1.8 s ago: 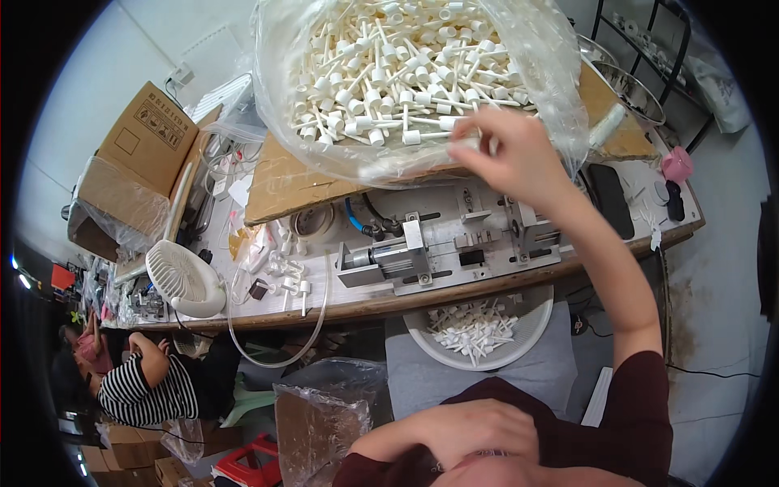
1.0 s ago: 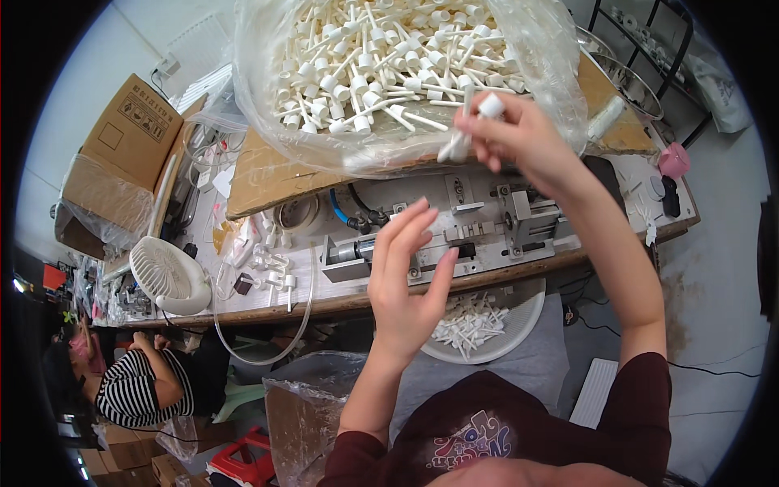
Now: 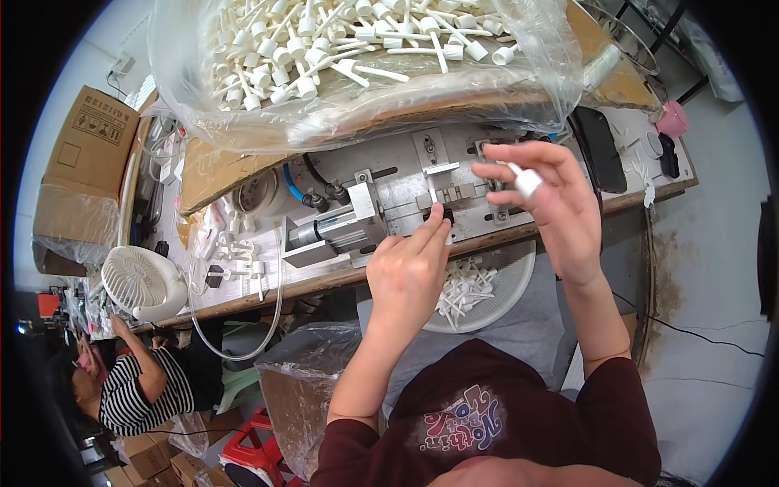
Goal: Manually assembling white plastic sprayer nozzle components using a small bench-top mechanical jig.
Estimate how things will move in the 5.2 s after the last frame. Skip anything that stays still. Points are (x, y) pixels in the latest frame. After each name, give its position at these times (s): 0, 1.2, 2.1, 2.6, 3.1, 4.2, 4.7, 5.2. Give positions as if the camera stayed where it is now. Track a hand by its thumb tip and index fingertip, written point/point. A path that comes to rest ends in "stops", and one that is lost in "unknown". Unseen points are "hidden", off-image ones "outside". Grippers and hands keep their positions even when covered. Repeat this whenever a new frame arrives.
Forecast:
white plastic nozzle with long stem: (521, 178) (429, 188) (453, 256) (553, 230) (649, 175) hidden hidden hidden
white plastic nozzle with long stem: hidden hidden hidden hidden hidden (355, 39) (430, 112) (402, 231)
white plastic nozzle with long stem: hidden hidden hidden hidden hidden (430, 38) (453, 122) (469, 211)
left hand: (443, 248)/(444, 226) (315, 43)/(328, 32) (323, 1)/(316, 2) (528, 241)/(540, 224) (339, 74)/(354, 35) (348, 58)/(337, 41) (431, 138)/(432, 110) (418, 265)/(391, 207)
right hand: (538, 185)/(508, 152) (454, 243)/(449, 235) (461, 272)/(470, 245) (553, 236)/(564, 212) (649, 171)/(650, 174) (431, 51)/(433, 31) (466, 205)/(451, 176) (471, 256)/(472, 231)

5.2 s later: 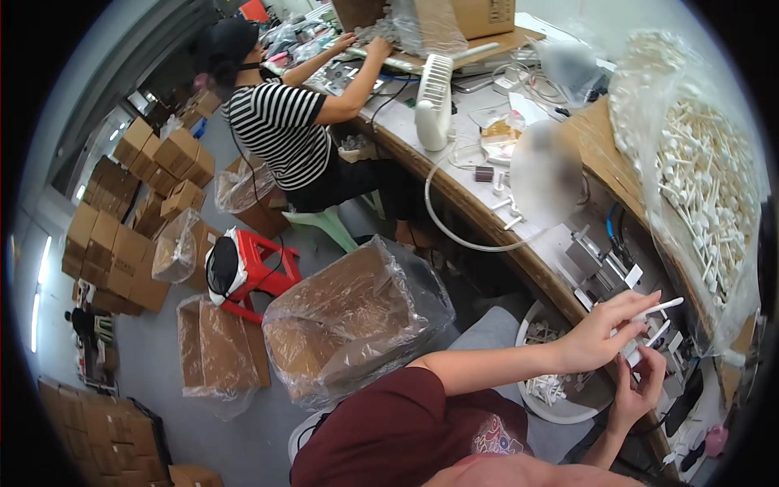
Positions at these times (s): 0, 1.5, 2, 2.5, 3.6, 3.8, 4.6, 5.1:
white plastic nozzle with long stem: (654, 310) (619, 320) (627, 316) (635, 320) (638, 323) (635, 319) (627, 331) hidden
white plastic nozzle with long stem: (649, 341) (635, 315) (638, 315) hidden hidden hidden hidden hidden
white plastic nozzle with long stem: hidden hidden hidden hidden (694, 342) (698, 343) (645, 331) (640, 315)
left hand: (641, 330)/(660, 298) (598, 347)/(616, 329) (606, 340)/(626, 324) (610, 346)/(624, 338) (614, 343)/(632, 336) (611, 344)/(624, 336) (696, 254)/(699, 237) (693, 258)/(686, 228)
right hand: (622, 361)/(640, 350) (613, 351)/(623, 335) (616, 347)/(627, 331) (703, 265)/(712, 262) (678, 337)/(676, 322) (701, 351)/(689, 322) (620, 357)/(634, 348) (615, 343)/(620, 342)

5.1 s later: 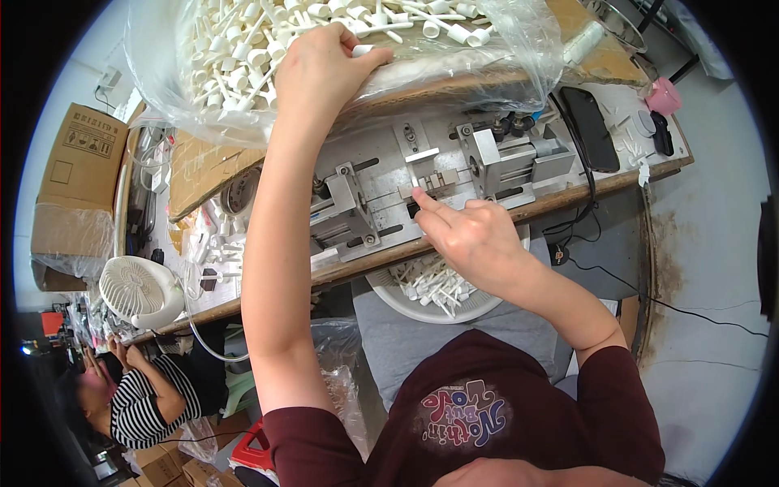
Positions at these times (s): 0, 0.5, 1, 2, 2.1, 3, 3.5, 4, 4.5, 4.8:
white plastic nozzle with long stem: (415, 181) (421, 221) hidden hidden hidden hidden hidden hidden hidden hidden
white plastic nozzle with long stem: (364, 50) (385, 168) (417, 183) (427, 208) hidden hidden hidden hidden hidden hidden
white plastic nozzle with long stem: hidden hidden hidden outside outside (423, 204) (414, 180) (416, 184) (414, 182) (415, 188)
white plastic nozzle with long stem: hidden hidden hidden hidden hidden (388, 253) (370, 255) (378, 258) (376, 252) (367, 253)
white plastic nozzle with long stem: hidden hidden hidden hidden hidden (355, 242) (337, 254) (343, 253) (343, 253) (336, 257)
white plastic nozzle with long stem: hidden hidden hidden hidden hidden (361, 264) (350, 278) (361, 280) (358, 281) (352, 283)
left hand: (388, 54)/(347, 48) (397, 214)/(394, 180) (428, 239)/(428, 218) (441, 243)/(436, 218) (456, 244)/(446, 198) (372, 235)/(397, 242) (351, 241)/(376, 247) (356, 243)/(380, 246) (358, 242)/(378, 235) (353, 243)/(371, 233)
right hand: (434, 229)/(435, 223) (402, 61)/(414, 36) (334, 37)/(328, 1) outside (392, 11)/outside (443, 247)/(439, 227) (439, 235)/(432, 220) (437, 236)/(436, 226) (438, 235)/(433, 224) (436, 247)/(429, 231)

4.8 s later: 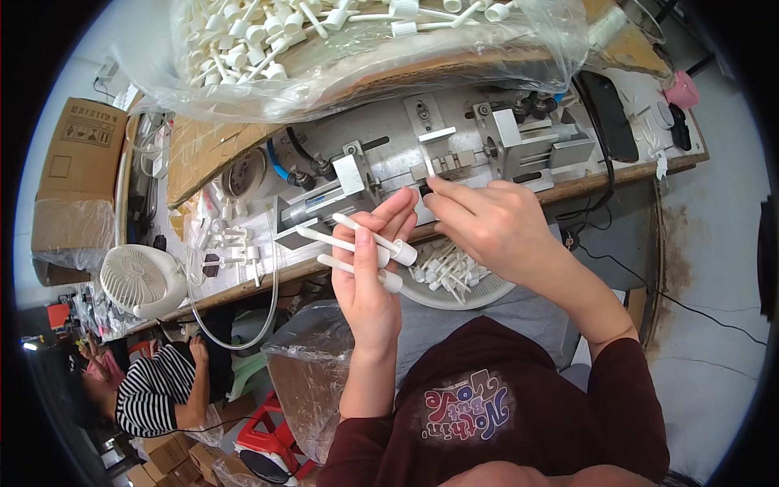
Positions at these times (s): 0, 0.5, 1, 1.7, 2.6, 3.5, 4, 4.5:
white plastic nozzle with long stem: (377, 240) (444, 188) (430, 165) hidden hidden hidden hidden hidden
white plastic nozzle with long stem: (343, 245) (355, 236) (368, 230) (439, 197) (436, 192) hidden hidden hidden
white plastic nozzle with long stem: (360, 273) (364, 267) (381, 268) (374, 231) (419, 190) (427, 161) hidden hidden
white plastic nozzle with long stem: hidden hidden hidden hidden hidden hidden (436, 194) (429, 164)
white plastic nozzle with long stem: hidden hidden hidden hidden hidden hidden (475, 215) (522, 169)
white plastic nozzle with long stem: hidden hidden hidden hidden hidden outside (504, 210) (518, 211)
white plastic nozzle with long stem: hidden hidden hidden hidden hidden outside (530, 230) (546, 213)
left hand: (362, 229)/(381, 219) (380, 233)/(383, 198) (300, 245)/(385, 196) (410, 248)/(378, 190) (428, 232)/(425, 202) (446, 216)/(444, 191) (438, 222)/(424, 183) (446, 224)/(442, 196)
right hand: (450, 233)/(444, 217) (458, 233)/(453, 212) (454, 219)/(449, 207) (458, 243)/(449, 223) (436, 27)/outside outside (461, 218)/(436, 177) (496, 204)/(470, 199)

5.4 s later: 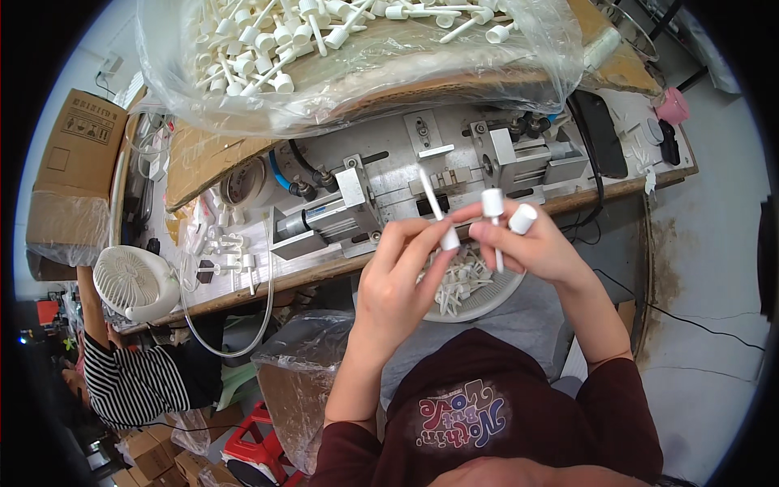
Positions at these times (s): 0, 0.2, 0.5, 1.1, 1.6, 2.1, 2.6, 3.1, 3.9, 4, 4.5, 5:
white plastic nozzle with long stem: (437, 209) (432, 198) (426, 183) hidden hidden hidden hidden hidden hidden hidden hidden hidden
white plastic nozzle with long stem: (495, 223) (517, 216) (530, 234) (434, 209) (426, 180) (435, 218) hidden hidden hidden hidden hidden hidden
white plastic nozzle with long stem: (519, 224) (535, 226) (550, 248) (512, 224) (511, 191) (453, 196) (425, 177) (437, 212) hidden hidden hidden hidden
white plastic nozzle with long stem: hidden hidden hidden hidden hidden hidden (345, 33) (308, 124) (425, 206) (429, 205) (426, 174) (427, 175)
left hand: (450, 253)/(448, 225) (440, 243)/(441, 220) (439, 235)/(440, 214) (450, 259)/(444, 228) (442, 235)/(440, 211) (354, 60)/(355, 43) (346, 37)/(336, 25) (340, 162)/(314, 131) (440, 250)/(433, 221) (443, 247)/(436, 220) (442, 234)/(441, 211) (444, 230)/(439, 205)
right hand: (472, 230)/(463, 237) (486, 228)/(476, 218) (503, 227)/(498, 206) (485, 227)/(492, 188) (491, 240)/(507, 201) (466, 240)/(465, 220) (446, 230)/(444, 220) (314, 34)/(341, 2) (376, 41)/(336, 10) (388, 39)/(347, 11) (412, 33)/(391, 10) outside

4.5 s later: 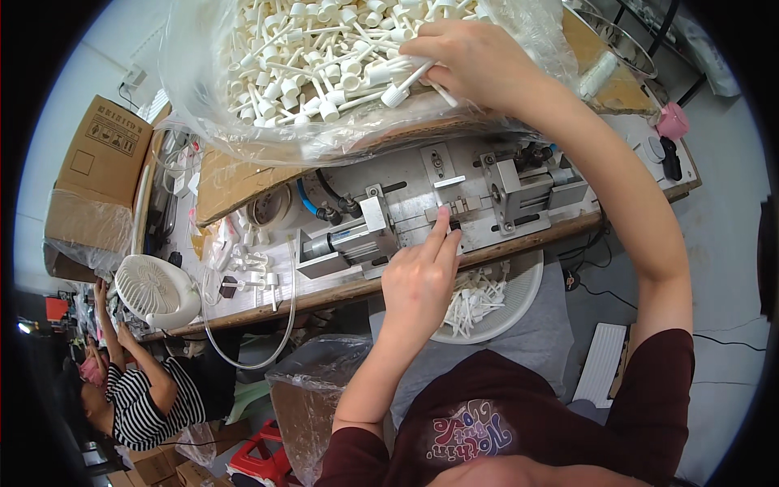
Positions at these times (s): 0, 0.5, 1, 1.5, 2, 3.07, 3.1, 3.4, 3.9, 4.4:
white plastic nozzle with long stem: hidden (478, 14) (456, 228) (438, 208) hidden hidden hidden hidden hidden hidden
white plastic nozzle with long stem: hidden hidden hidden (412, 76) (453, 183) (445, 224) (447, 230) hidden hidden hidden
white plastic nozzle with long stem: hidden (420, 94) (422, 94) (420, 95) (455, 208) (406, 231) (410, 232) (434, 230) (440, 207) (448, 223)
pair of white plastic nozzles: hidden hidden hidden hidden hidden hidden hidden hidden (427, 57) (480, 73)
left hand: (455, 258)/(454, 236) (457, 253)/(452, 230) (414, 109)/(403, 94) (415, 109)/(408, 92) (452, 236)/(447, 202) (423, 272)/(408, 242) (426, 271)/(414, 242) (443, 263)/(440, 238) (455, 259)/(453, 239) (454, 236)/(441, 204)
right hand: (427, 71)/(407, 49) (476, 33)/(477, 32) (465, 267)/(464, 245) (463, 258)/(452, 242) (456, 251)/(461, 217) (450, 235)/(454, 210) (451, 215)/(456, 187) (435, 68)/(441, 42) (443, 62)/(447, 52) (469, 73)/(465, 74)

